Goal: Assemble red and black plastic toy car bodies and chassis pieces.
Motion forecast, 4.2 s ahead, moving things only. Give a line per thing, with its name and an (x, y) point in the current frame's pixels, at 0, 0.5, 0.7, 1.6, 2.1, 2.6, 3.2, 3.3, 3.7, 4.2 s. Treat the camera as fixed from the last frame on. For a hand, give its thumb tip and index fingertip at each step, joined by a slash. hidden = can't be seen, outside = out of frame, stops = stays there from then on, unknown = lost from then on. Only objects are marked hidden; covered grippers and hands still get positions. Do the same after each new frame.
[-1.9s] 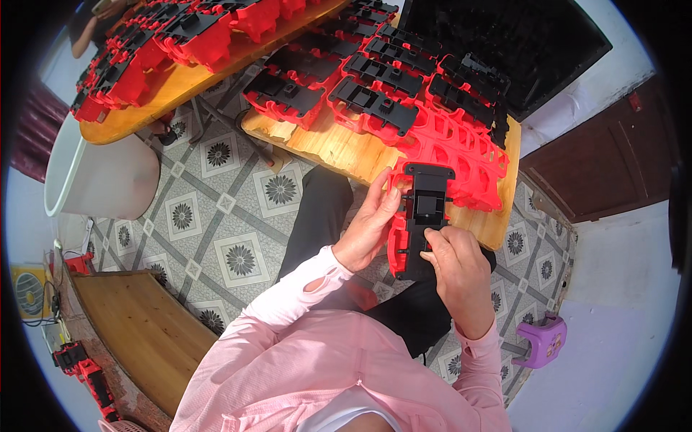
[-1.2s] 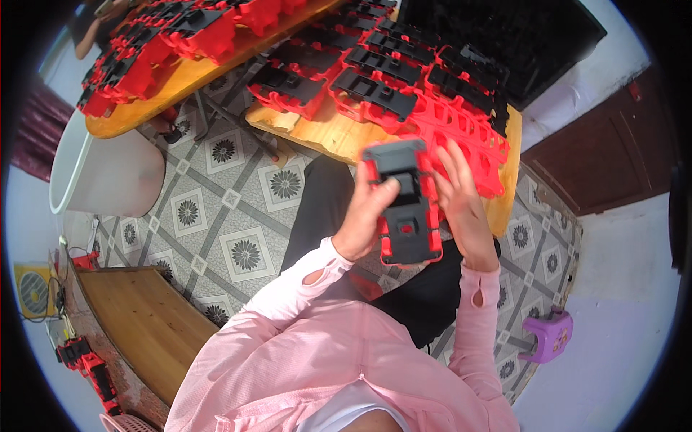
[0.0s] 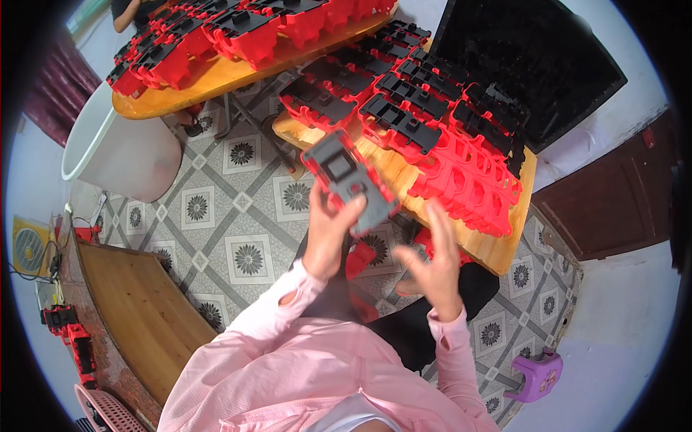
red toy car body: (348, 184) (377, 168) (374, 165) (373, 166) (372, 164) (381, 165) (335, 167) (338, 165) (136, 168) outside
black toy car chassis: (349, 180) (382, 153) (380, 151) (380, 154) (381, 154) (387, 151) (350, 148) (351, 143) (123, 154) outside
assembled red and black toy car: (399, 126) (399, 126) (399, 126) (395, 119) (397, 122) (409, 117) (398, 102) (395, 98) (376, 76) outside
left hand: (364, 201)/(331, 174) (392, 173)/(350, 160) (394, 174)/(351, 161) (390, 171)/(358, 162) (390, 169)/(369, 157) (401, 175)/(379, 151) (366, 186)/(332, 155) (343, 190)/(311, 151) (119, 174)/(130, 153) outside
right hand: (400, 247)/(431, 201) (467, 227)/(476, 197) (468, 225)/(478, 195) (420, 145)/(426, 118) (417, 152)/(421, 115) (421, 142)/(420, 107) (409, 136)/(414, 107) (416, 132)/(422, 107) (435, 104)/(435, 60) outside

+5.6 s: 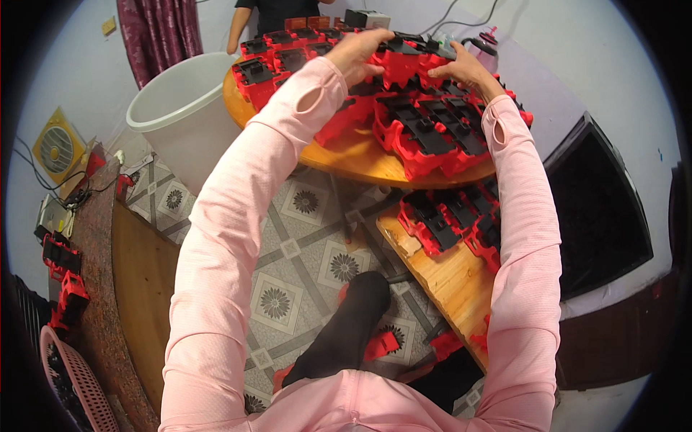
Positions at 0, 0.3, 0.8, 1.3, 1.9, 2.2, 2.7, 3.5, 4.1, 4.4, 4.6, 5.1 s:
red toy car body: hidden hidden (500, 320) (486, 305) (465, 367) (459, 351) (478, 338) (477, 351) (484, 349) (491, 324) (485, 328) (440, 301)
black toy car chassis: hidden hidden hidden hidden (565, 309) (548, 298) (580, 299) (509, 362) (497, 356) (502, 333) (494, 337) (442, 323)
left hand: (385, 33)/(378, 34) (394, 75)/(372, 46) (484, 341)/(488, 319) (465, 327)/(462, 319) (463, 354)/(468, 320) (451, 335)/(460, 324) (472, 314)/(477, 301) (485, 321)/(483, 300) (497, 332)/(496, 305) (497, 293)/(495, 283) (491, 297)/(492, 283) (450, 343)/(432, 287)
right hand: (425, 71)/(445, 43) (520, 152)/(527, 125) (522, 361)/(538, 347) (492, 341)/(518, 318) (486, 365)/(489, 341) (550, 301)/(554, 293) (568, 320)/(573, 311) (480, 379)/(494, 366) (513, 325)/(508, 306) (489, 351)/(504, 319) (484, 353)/(502, 320) (450, 336)/(467, 294)

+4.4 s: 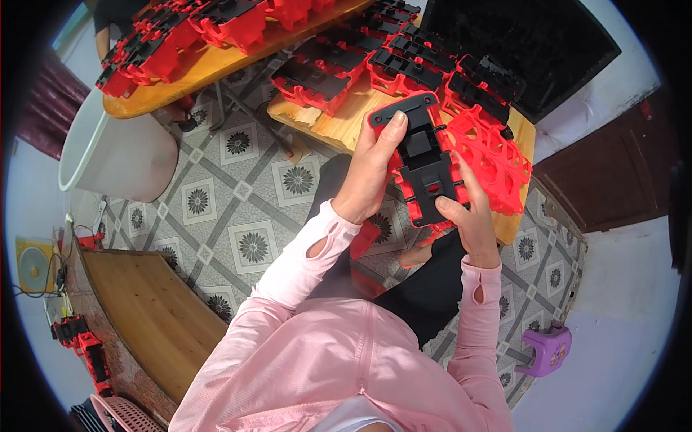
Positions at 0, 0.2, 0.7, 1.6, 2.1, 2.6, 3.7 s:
red toy car body: (418, 160) (409, 168) (311, 152) (218, 179) (171, 150) (134, 151) hidden
black toy car chassis: (418, 159) (402, 166) (285, 172) (195, 203) (154, 161) (120, 166) hidden
left hand: (398, 116)/(402, 111) (388, 123)/(394, 110) (355, 200)/(306, 144) (172, 157)/(185, 141) (126, 148)/(141, 128) (125, 150)/(106, 138) (100, 24)/(94, 29)
right hand: (437, 198)/(446, 153) (430, 202)/(440, 154) (355, 192)/(353, 132) (245, 179)/(239, 127) (208, 164)/(218, 100) (208, 194)/(202, 122) (377, 213)/(376, 190)

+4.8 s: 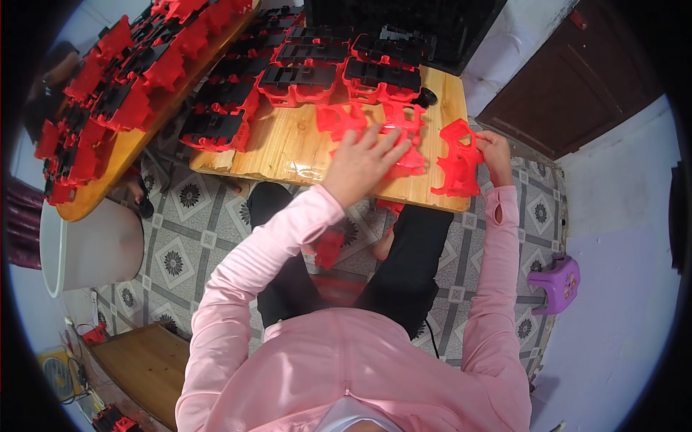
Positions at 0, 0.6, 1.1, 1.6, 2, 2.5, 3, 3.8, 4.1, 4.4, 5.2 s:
red toy car body: (458, 159) (377, 222) (362, 216) (362, 242) (321, 229) (301, 216) (318, 231) (304, 218) (307, 225) (307, 226) (320, 221)
black toy car chassis: hidden hidden (436, 51) (377, 188) (260, 196) (296, 154) (303, 215) (305, 219) (306, 220) (308, 218) (312, 235)
left hand: (385, 166)/(406, 136) (353, 229)/(374, 177) (331, 200)/(366, 177) (312, 209)/(362, 204) (266, 218)/(290, 198) (278, 219)/(254, 197) (283, 215)/(287, 192) (271, 219)/(264, 183) (277, 221)/(268, 185) (274, 220)/(267, 183) (299, 219)/(272, 175)
right hand: (474, 137)/(471, 135) (453, 114)/(444, 99) (436, 40)/(437, 34) (429, 166)/(417, 158) (316, 219)/(294, 192) (328, 183)/(326, 167) (312, 212)/(302, 196) (334, 243)/(306, 233) (330, 242)/(306, 233) (330, 251)/(309, 234) (306, 185)/(304, 159)

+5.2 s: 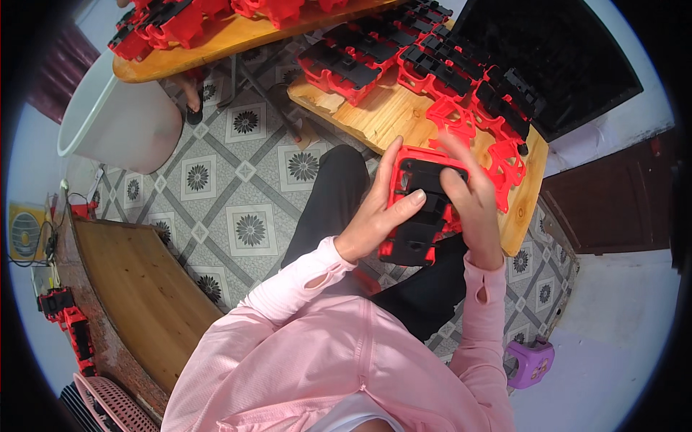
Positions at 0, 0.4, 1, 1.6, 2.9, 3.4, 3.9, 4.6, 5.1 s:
red toy car body: (422, 203) (418, 153) (406, 134) (308, 137) (440, 186) (360, 175) (122, 185) (80, 76) hidden
black toy car chassis: (419, 212) (416, 152) (407, 142) (306, 145) (434, 183) (357, 177) (121, 190) (75, 79) hidden
left hand: (420, 191)/(398, 139) (393, 118)/(389, 107) (427, 210)/(357, 104) (342, 187)/(292, 110) (436, 233)/(419, 153) (368, 223)/(335, 145) (161, 169)/(142, 151) (81, 80)/(85, 68) unknown
right hand: (447, 165)/(448, 143) (437, 197)/(453, 135) (424, 212)/(444, 139) (461, 200)/(495, 118) unknown

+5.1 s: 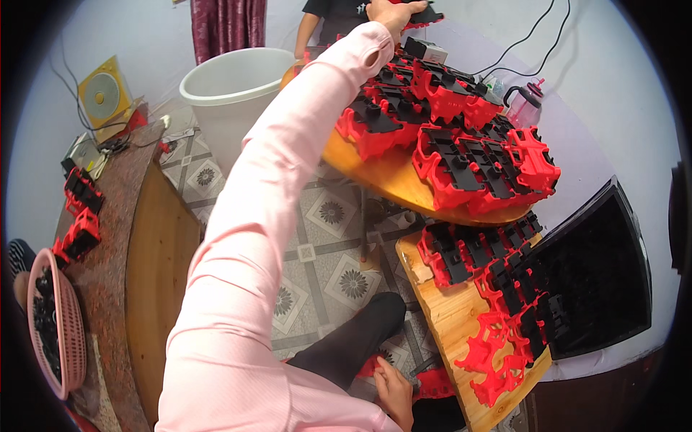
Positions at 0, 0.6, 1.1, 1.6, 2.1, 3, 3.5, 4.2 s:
red toy car body: (409, 18) (415, 59) (416, 56) hidden hidden hidden hidden hidden
black toy car chassis: (411, 10) (418, 48) (420, 46) hidden hidden hidden hidden hidden
red toy car body: (486, 342) (486, 342) (486, 342) (486, 342) (486, 342) (474, 333) (470, 338) (454, 364)
black toy car chassis: hidden hidden hidden hidden (557, 312) (561, 317) (557, 310) (484, 380)
left hand: outside (415, 42)/(395, 34) (415, 43)/(407, 46) (435, 55)/(430, 58) (489, 130)/(489, 108) (470, 326)/(472, 313) (467, 330)/(467, 315) (460, 366)/(459, 325)
right hand: (376, 375)/(381, 360) (409, 383)/(416, 371) (415, 384)/(422, 373) (442, 382)/(452, 367) (515, 380)/(526, 370) (572, 330)/(577, 325) (556, 312)/(558, 317) (466, 400)/(477, 386)

